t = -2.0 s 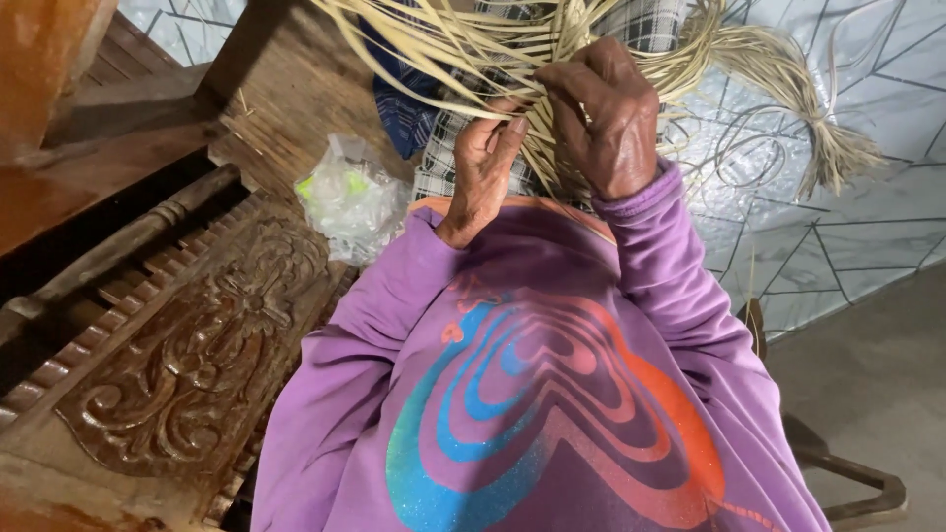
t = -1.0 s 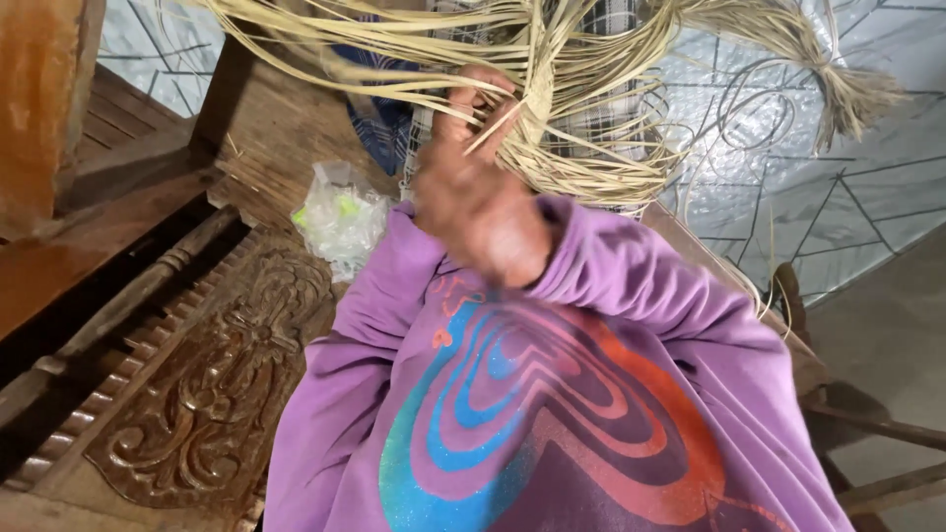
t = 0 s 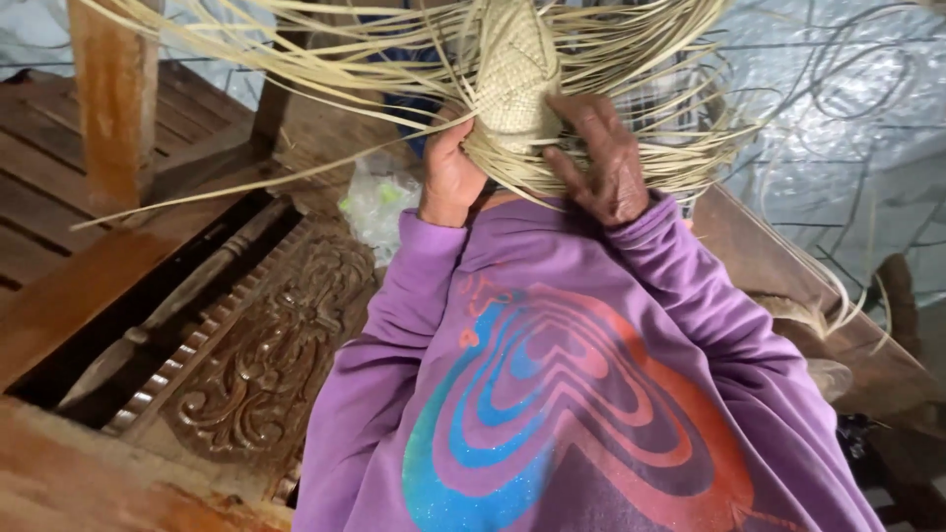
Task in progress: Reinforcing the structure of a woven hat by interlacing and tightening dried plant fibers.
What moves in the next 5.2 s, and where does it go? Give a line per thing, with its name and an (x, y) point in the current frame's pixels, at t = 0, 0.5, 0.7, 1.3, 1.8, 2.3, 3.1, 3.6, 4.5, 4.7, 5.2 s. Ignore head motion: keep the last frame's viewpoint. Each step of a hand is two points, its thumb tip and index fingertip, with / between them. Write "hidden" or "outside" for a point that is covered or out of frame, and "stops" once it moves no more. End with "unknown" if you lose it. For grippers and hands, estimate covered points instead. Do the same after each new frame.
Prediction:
partly woven straw hat: (511, 77) (521, 83) (524, 86) (524, 83) (543, 88) (558, 84) (543, 79) (537, 73) stops
left hand: (467, 124)/(468, 102) (473, 129)/(477, 103) (476, 128)/(482, 101) (451, 113)/(468, 88) (459, 110)/(470, 92) (489, 105)/(493, 92) (473, 140)/(487, 118) (438, 115)/(443, 78) (493, 113)/(505, 82) (507, 98)/(499, 78) (490, 89)/(486, 68)
right hand: (542, 149)/(552, 93) (539, 154)/(544, 88) (541, 157)/(537, 87) (588, 107)/(596, 49) (621, 101)/(618, 33) (569, 96)/(611, 19) (540, 75)/(595, 0) (558, 123)/(610, 21) (524, 186)/(540, 90) (524, 184)/(540, 90) (533, 182)/(546, 107)

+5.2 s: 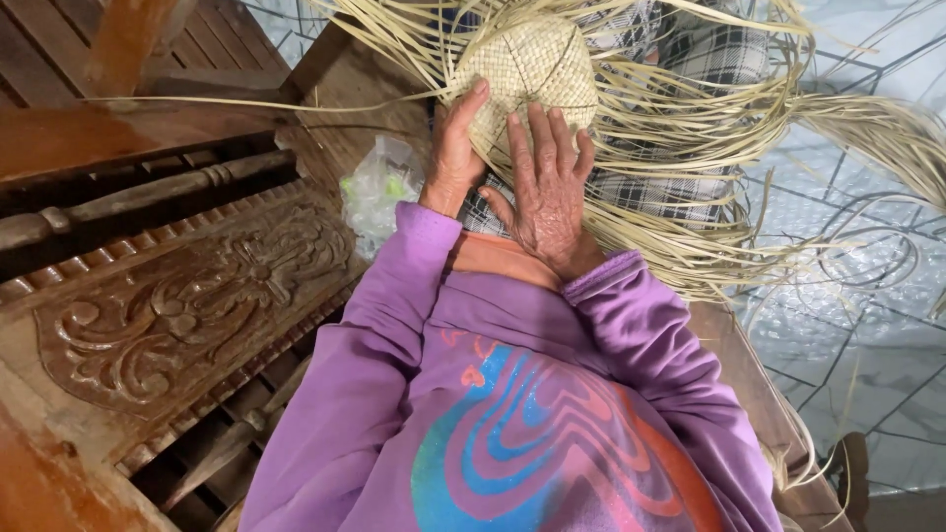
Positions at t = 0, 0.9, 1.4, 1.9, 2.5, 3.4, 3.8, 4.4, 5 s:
partly woven straw hat: (525, 89) (522, 82) (534, 88) (535, 85) (537, 82) (536, 84) (536, 87) (533, 91) (548, 95)
left hand: (479, 97)/(485, 80) (475, 96)/(486, 81) (465, 128)/(468, 127) (445, 33)/(454, 30) (480, 13)/(451, 48) (504, 23)/(499, 41) (498, 19)/(494, 36) (482, 17)/(481, 31) (495, 5)/outside
right hand: (479, 188)/(513, 117) (479, 185)/(507, 112) (477, 170)/(515, 98) (479, 170)/(513, 102) unknown

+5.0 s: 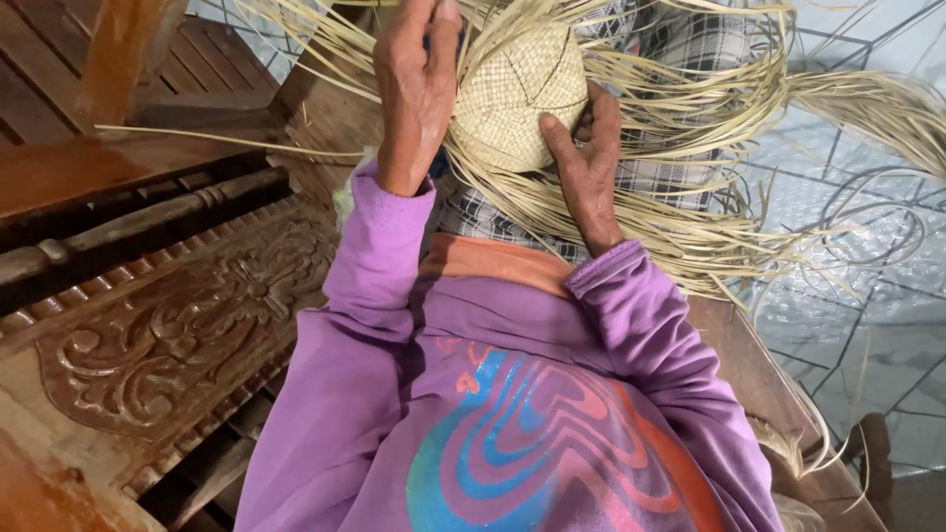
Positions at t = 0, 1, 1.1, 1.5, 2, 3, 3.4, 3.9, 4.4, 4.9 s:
left hand: (452, 12)/outside (430, 122)/(432, 115) (434, 121)/(439, 118) (436, 125)/(437, 122) (469, 117)/(474, 122) (489, 126)/(491, 151) (537, 171)/(533, 171) (526, 145)/(536, 129) (503, 124)/(511, 147) (486, 147)/(491, 163)
right hand: (546, 124)/(578, 85) (548, 120)/(572, 80) (546, 119)/(570, 81) (535, 118)/(559, 75) (464, 210)/(540, 115) (529, 196)/(549, 131) (547, 94)/(557, 67) (526, 73)/(558, 1) (492, 198)/(540, 163) (491, 191)/(542, 153)

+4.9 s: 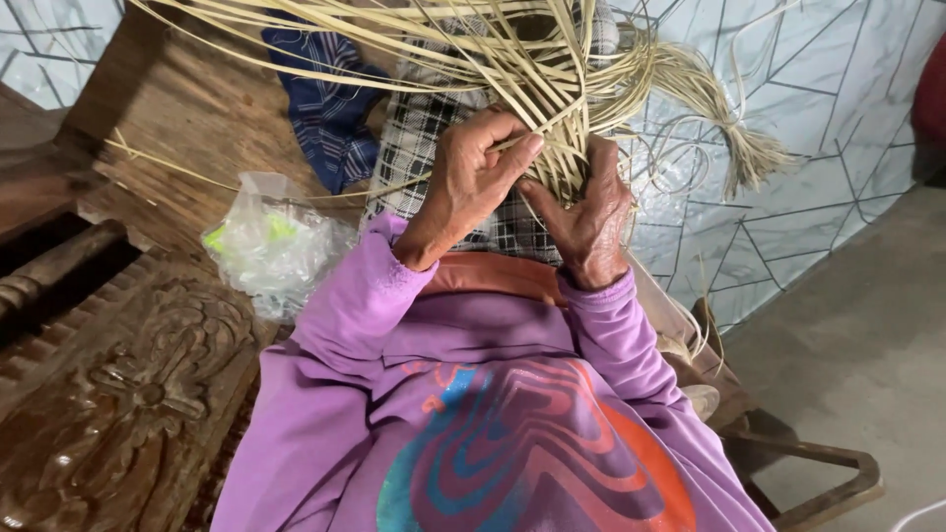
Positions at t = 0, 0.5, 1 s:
left hand: (539, 141)/(536, 157) (531, 146)/(532, 161) (534, 162)/(533, 162)
right hand: (522, 186)/(576, 139) (565, 177)/(577, 150) (573, 198)/(571, 202)

